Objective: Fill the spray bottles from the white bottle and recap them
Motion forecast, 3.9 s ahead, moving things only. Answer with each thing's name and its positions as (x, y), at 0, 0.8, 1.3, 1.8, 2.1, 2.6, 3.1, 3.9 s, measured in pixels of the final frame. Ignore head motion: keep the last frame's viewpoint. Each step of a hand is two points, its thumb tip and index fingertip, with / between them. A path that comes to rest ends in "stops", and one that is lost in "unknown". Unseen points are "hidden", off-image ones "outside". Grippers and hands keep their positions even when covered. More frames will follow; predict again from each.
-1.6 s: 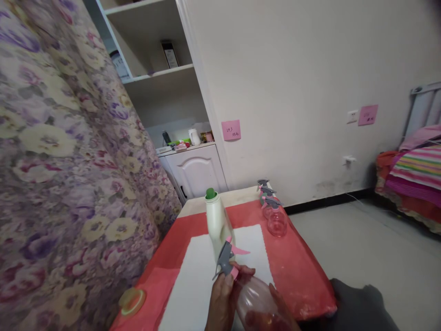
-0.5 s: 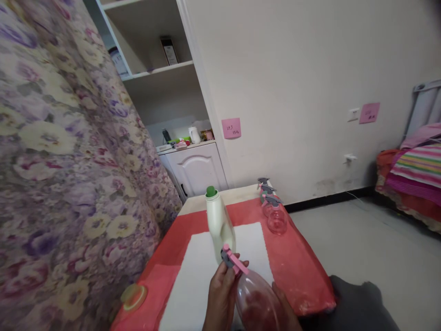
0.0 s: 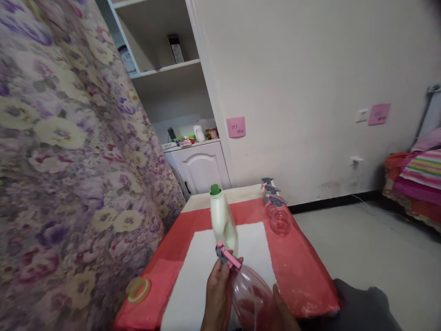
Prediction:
right hand: (271, 283)/(251, 291) (268, 280)/(251, 290) (260, 299)/(261, 281) (266, 284)/(250, 286) (267, 287)/(252, 293) (266, 284)/(249, 296) (259, 294)/(248, 291) (268, 286)/(243, 312)

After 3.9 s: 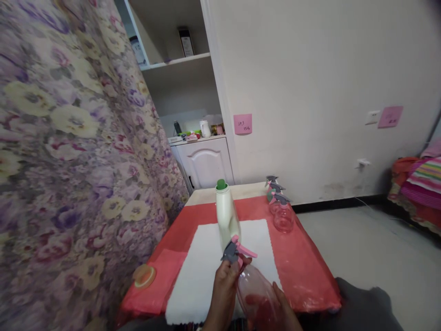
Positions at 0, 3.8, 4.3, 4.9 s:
clear pink spray bottle: (254, 291) hidden (189, 205) (189, 205)
right hand: (270, 280)/(246, 303) (257, 204)/(258, 199) (248, 222)/(247, 219) (278, 230)/(286, 226)

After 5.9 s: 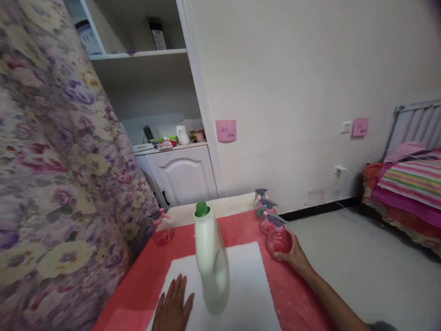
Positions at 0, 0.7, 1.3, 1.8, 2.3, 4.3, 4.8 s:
clear pink spray bottle: (279, 243) (278, 252) outside outside outside hidden hidden
grey and pink spray head: (276, 220) (278, 224) (244, 299) outside outside hidden hidden
left hand: (190, 298)/(185, 280) (190, 297)/(184, 279) outside outside outside unknown
right hand: (276, 252)/(285, 229) (276, 264)/(280, 234) outside outside outside unknown

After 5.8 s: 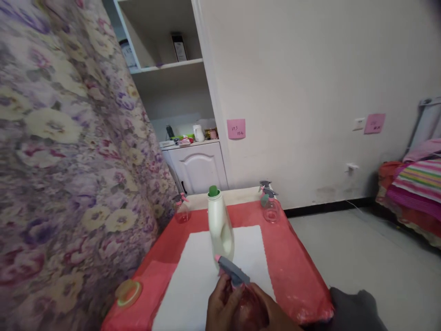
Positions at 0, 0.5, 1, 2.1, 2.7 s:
right hand: outside/(237, 287) (249, 311)/(239, 284) (250, 309)/(239, 285) outside/(241, 282) outside/(239, 283)

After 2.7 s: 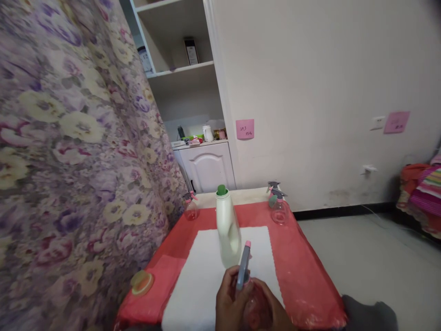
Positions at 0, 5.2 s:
clear pink spray bottle: (255, 309) (238, 190)
grey and pink spray head: (244, 265) (171, 253)
left hand: (252, 281)/(245, 271) (170, 260)/(171, 255)
right hand: outside/(246, 280) (242, 200)/(238, 179)

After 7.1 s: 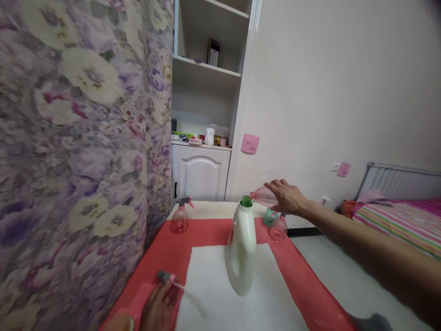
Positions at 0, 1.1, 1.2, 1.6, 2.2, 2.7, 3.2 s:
right hand: (274, 207)/(264, 186) (275, 204)/(263, 185) (275, 204)/(263, 185) (276, 203)/(263, 185) (275, 202)/(263, 184) (275, 201)/(261, 183) (274, 196)/(260, 182)

